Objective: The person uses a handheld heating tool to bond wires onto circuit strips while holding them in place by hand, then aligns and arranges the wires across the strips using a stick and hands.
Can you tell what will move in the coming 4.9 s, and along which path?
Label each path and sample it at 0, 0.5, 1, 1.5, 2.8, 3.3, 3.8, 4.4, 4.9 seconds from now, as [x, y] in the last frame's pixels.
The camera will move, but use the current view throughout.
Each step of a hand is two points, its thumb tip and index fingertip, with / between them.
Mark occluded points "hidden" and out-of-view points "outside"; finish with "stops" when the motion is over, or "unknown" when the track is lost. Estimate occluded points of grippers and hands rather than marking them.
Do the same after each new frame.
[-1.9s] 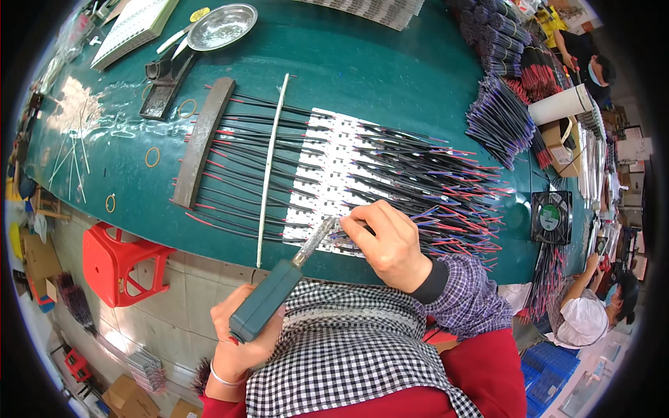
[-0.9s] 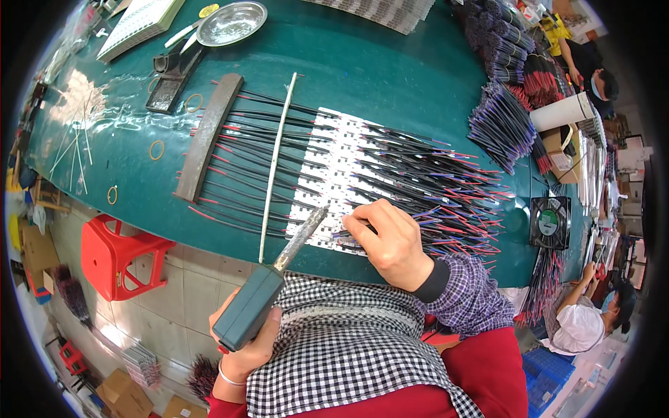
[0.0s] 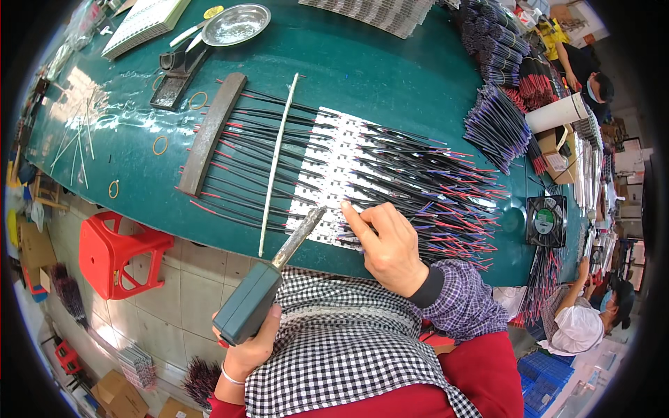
dark green soldering gun: [257, 293] [268, 296] [274, 298] [266, 305] [250, 305] [258, 309] [273, 309] [221, 276] [253, 317]
left hand: [278, 309]/[272, 305] [282, 310]/[276, 300] [283, 311]/[280, 307] [277, 320]/[272, 310] [271, 319]/[264, 307] [274, 320]/[268, 311] [280, 323]/[277, 313] [255, 289]/[243, 272] [272, 330]/[262, 316]
right hand: [369, 237]/[345, 205] [360, 241]/[348, 223] [353, 242]/[350, 227] [356, 243]/[348, 226] [360, 253]/[347, 231] [355, 252]/[342, 232] [352, 254]/[345, 238] [334, 263]/[336, 253] [358, 249]/[348, 239]

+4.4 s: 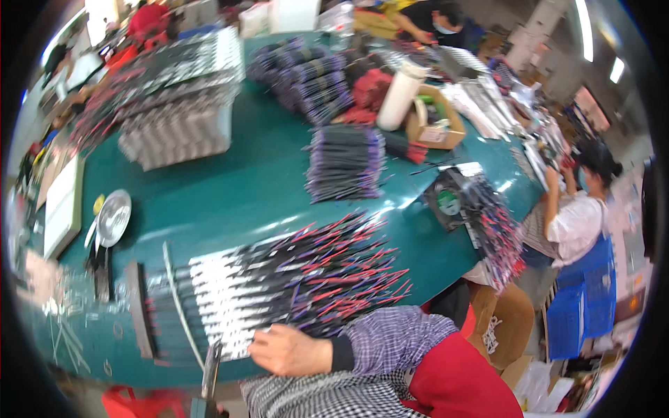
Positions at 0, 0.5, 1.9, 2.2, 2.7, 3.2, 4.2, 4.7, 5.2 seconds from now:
dark green soldering gun: [205, 402] outside [249, 414] outside [250, 413] [245, 412] [248, 416] [248, 414] outside
left hand: [234, 402]/[219, 394] outside outside/[259, 416] outside outside/[262, 417] outside/[259, 416] outside/[257, 416] [266, 417]/[259, 414] outside
right hand: [268, 363]/[265, 356] [277, 345]/[261, 344] [276, 340]/[260, 343] [278, 338]/[259, 343] [275, 342]/[258, 343] stops

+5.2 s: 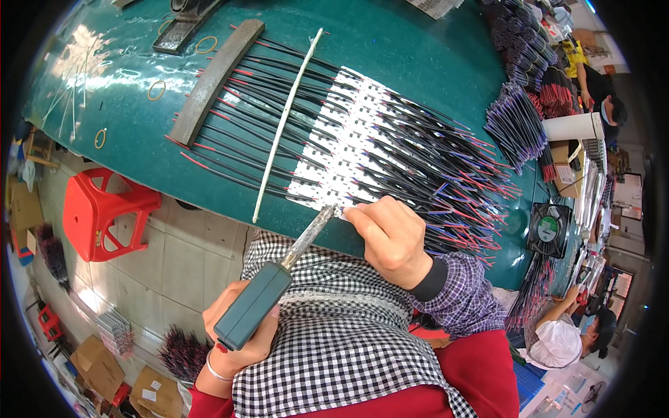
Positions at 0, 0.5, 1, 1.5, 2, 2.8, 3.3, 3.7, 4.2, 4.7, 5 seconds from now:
dark green soldering gun: [260, 297] [269, 298] [228, 293] [132, 190] [139, 86] [110, 78] stops
long white stick: [281, 123] [281, 123] [281, 123] [281, 123] [281, 123] [281, 123] [281, 123] [281, 123] [265, 109] [250, 260] [261, 256]
dark flat metal bar: [214, 82] [214, 82] [214, 82] [214, 82] [214, 82] [214, 82] [206, 76] [186, 72] stops
left hand: [271, 311]/[268, 300] [276, 308]/[272, 297] [257, 310]/[247, 291] [161, 221]/[153, 187] [141, 98]/[154, 97] [121, 85]/[106, 84] [205, 90]/[198, 68] [239, 130]/[225, 103] [246, 158]/[243, 145] [229, 311]/[230, 302] [239, 302]/[241, 291]
right hand: [365, 225]/[351, 211] [366, 224]/[355, 213] [362, 225]/[354, 215] [407, 220]/[394, 190] [516, 124]/[526, 103] [391, 176]/[400, 123] [391, 171]/[402, 122] [390, 168]/[399, 121] unknown

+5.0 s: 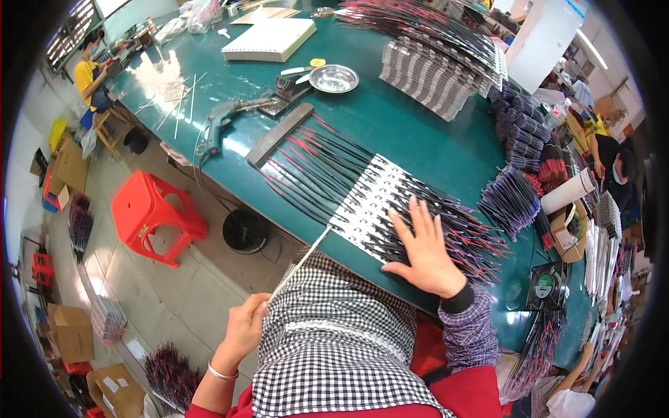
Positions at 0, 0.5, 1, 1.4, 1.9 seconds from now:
long white stick: [297, 266] [331, 221] [352, 195] [371, 182] [417, 227]
row of black wires with red tips: [315, 170] [330, 158] [324, 161] [347, 163] [412, 220]
left hand: [264, 304]/[269, 297] [302, 261]/[306, 251] [315, 234]/[319, 224] [345, 220]/[350, 210] [366, 277]/[382, 245]
right hand: [388, 265]/[397, 211] [380, 270]/[387, 224] [382, 272]/[381, 232] [380, 273]/[379, 236] [418, 253]/[426, 212]

